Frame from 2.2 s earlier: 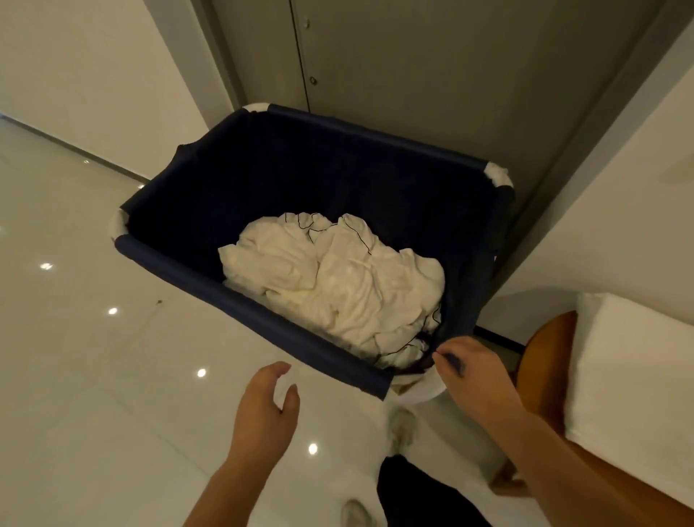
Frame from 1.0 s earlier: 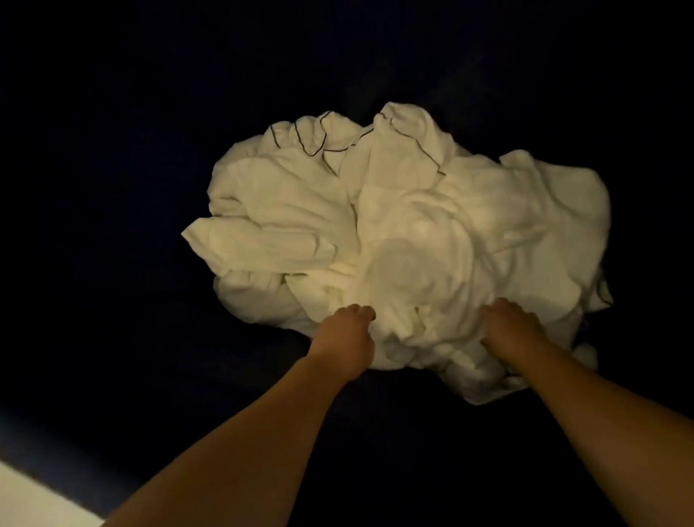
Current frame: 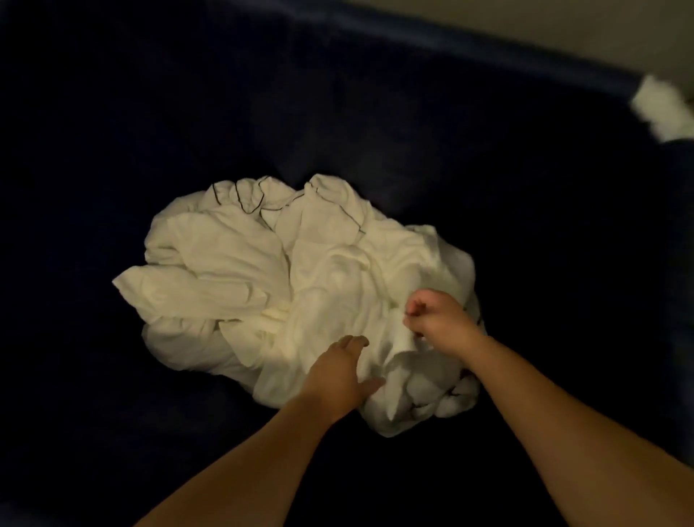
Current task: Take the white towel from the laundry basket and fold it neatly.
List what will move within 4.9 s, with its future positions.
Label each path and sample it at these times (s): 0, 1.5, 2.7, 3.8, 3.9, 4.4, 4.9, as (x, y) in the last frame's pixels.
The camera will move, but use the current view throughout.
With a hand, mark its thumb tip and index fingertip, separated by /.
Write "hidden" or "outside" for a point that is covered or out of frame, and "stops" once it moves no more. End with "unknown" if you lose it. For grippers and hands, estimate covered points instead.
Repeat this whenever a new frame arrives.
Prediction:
white towel: (363, 315) hidden outside hidden hidden hidden hidden

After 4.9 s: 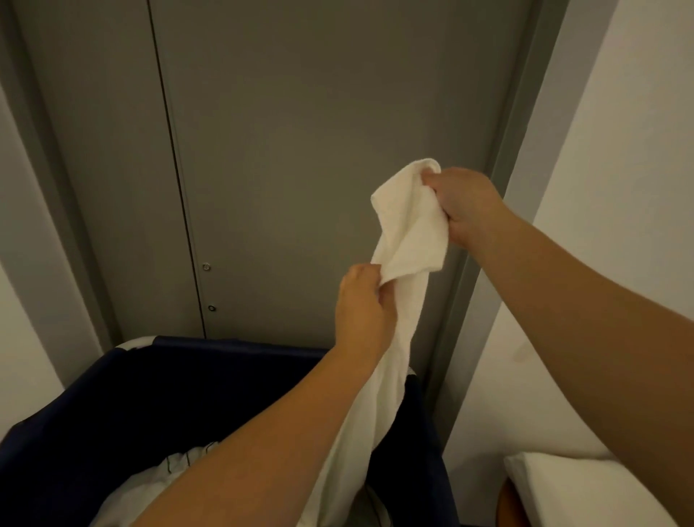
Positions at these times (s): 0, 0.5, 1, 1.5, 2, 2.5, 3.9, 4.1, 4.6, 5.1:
white towel: (388, 337) (359, 392) (351, 405) (349, 407) (378, 382) (373, 379) (353, 363) (343, 366) (367, 336) (341, 360)
left hand: (388, 278)/(386, 285) (345, 280)/(356, 281) (323, 305)/(324, 317) (349, 289)/(352, 295) (335, 363)/(334, 381) (366, 249)/(371, 259) (354, 218)/(358, 224) (343, 228)/(347, 233) (294, 302)/(297, 317) (321, 213)/(317, 231)
right hand: (423, 173)/(419, 177) (393, 272)/(390, 271) (421, 285)/(402, 282) (368, 291)/(360, 296) (408, 217)/(390, 215) (361, 273)/(370, 270) (355, 250)/(366, 251) (343, 251)/(354, 261) (393, 163)/(394, 167) (343, 254)/(349, 232)

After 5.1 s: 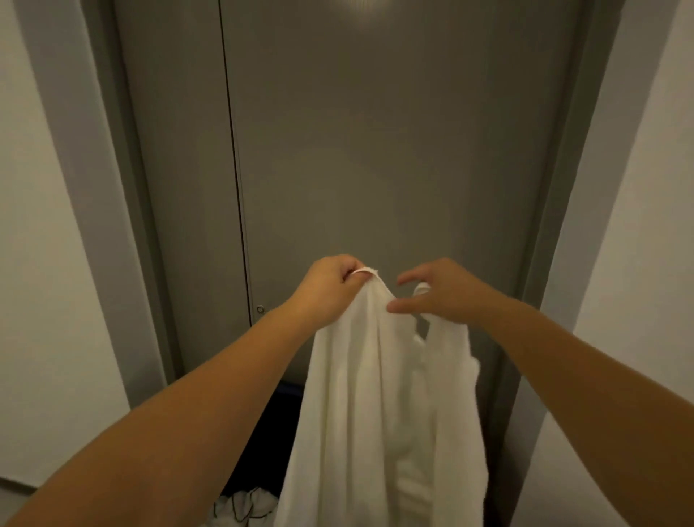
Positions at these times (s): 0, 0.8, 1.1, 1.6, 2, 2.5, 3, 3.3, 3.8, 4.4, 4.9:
white towel: (385, 413) (378, 395) (365, 446) (335, 443) (346, 421) (368, 413) (333, 487) (346, 470) (355, 467) (358, 472) (351, 467)
left hand: (366, 267)/(362, 283) (242, 338)/(253, 342) (307, 299)/(319, 302) (310, 321)/(324, 325) (266, 349)/(273, 364) (252, 382)/(239, 389) (312, 366)/(306, 379) (338, 352)/(341, 356) (338, 355)/(340, 356) (346, 374)/(348, 346) (329, 355)/(335, 337)
right hand: (386, 305)/(392, 284) (467, 232)/(471, 242) (389, 316)/(396, 301) (339, 329)/(344, 340) (371, 282)/(373, 286) (411, 285)/(415, 290) (402, 361)/(393, 362) (380, 371)/(353, 361) (355, 358)/(351, 360) (345, 356)/(348, 361) (336, 366)/(345, 367)

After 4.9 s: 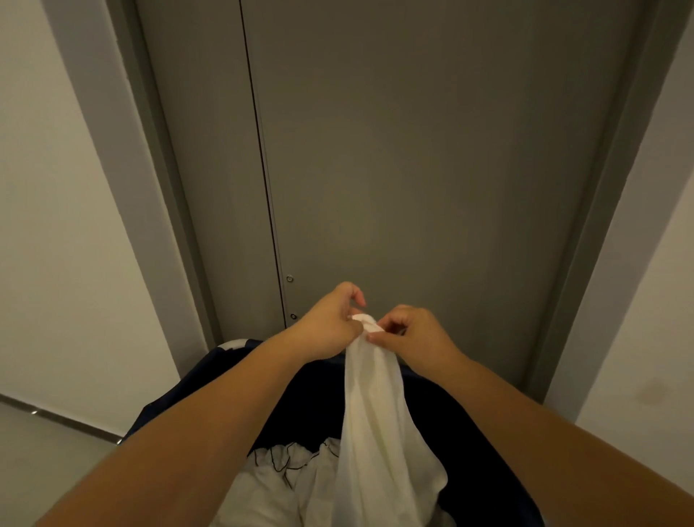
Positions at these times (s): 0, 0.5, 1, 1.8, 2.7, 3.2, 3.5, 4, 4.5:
white towel: (382, 435) (358, 397) (315, 365) (304, 372) (297, 381) (331, 377) (349, 387) (389, 411) (356, 396)
left hand: (358, 324)/(365, 306) (304, 233)/(326, 229) (246, 167)/(272, 164) (266, 201)/(294, 200) (232, 218)/(257, 216) (234, 221)/(247, 223) (295, 243)/(277, 250) (399, 315)/(395, 293) (364, 257)/(366, 254)
right hand: (366, 335)/(375, 337) (401, 363)/(407, 368) (413, 411)/(414, 415) (306, 312)/(313, 298) (345, 374)/(356, 391) (422, 322)/(423, 330) (434, 308)/(438, 310) (400, 298)/(411, 308) (393, 345)/(408, 348)

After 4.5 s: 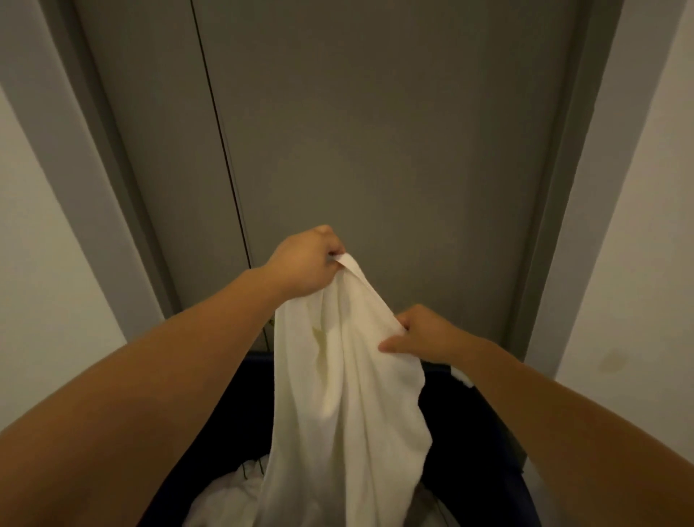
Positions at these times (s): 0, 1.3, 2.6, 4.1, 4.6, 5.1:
white towel: (347, 397) (309, 383) (320, 498) (338, 451) (354, 447) (352, 370)
left hand: (344, 257)/(346, 254) (235, 248)/(241, 247) (317, 429)/(306, 439) (342, 445)/(347, 423) (325, 456)/(317, 447) (263, 261)/(251, 259)
right hand: (379, 342)/(394, 343) (453, 355)/(465, 365) (359, 426)/(378, 427) (381, 354)/(389, 359) (410, 331)/(414, 335) (443, 243)/(447, 245)

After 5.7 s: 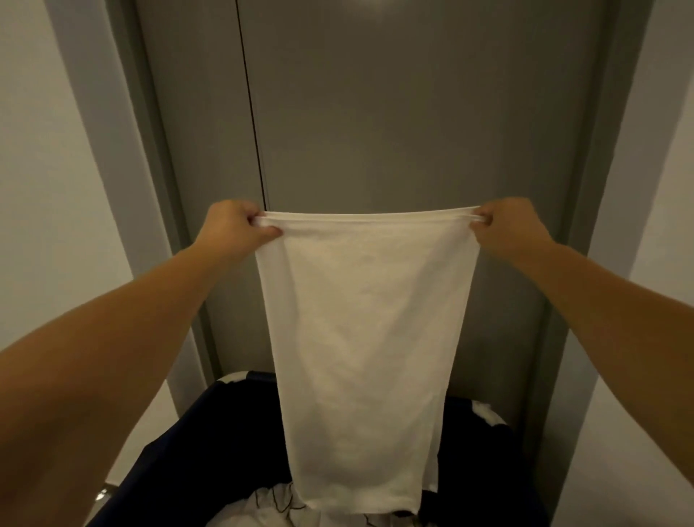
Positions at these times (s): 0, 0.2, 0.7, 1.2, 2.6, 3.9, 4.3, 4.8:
white towel: (363, 353) (358, 355) (482, 385) hidden hidden outside outside outside
left hand: (278, 227)/(266, 226) (275, 213)/(264, 213) (352, 132)/(338, 125) unknown
right hand: (479, 218)/(480, 219) (489, 210)/(489, 211) outside unknown

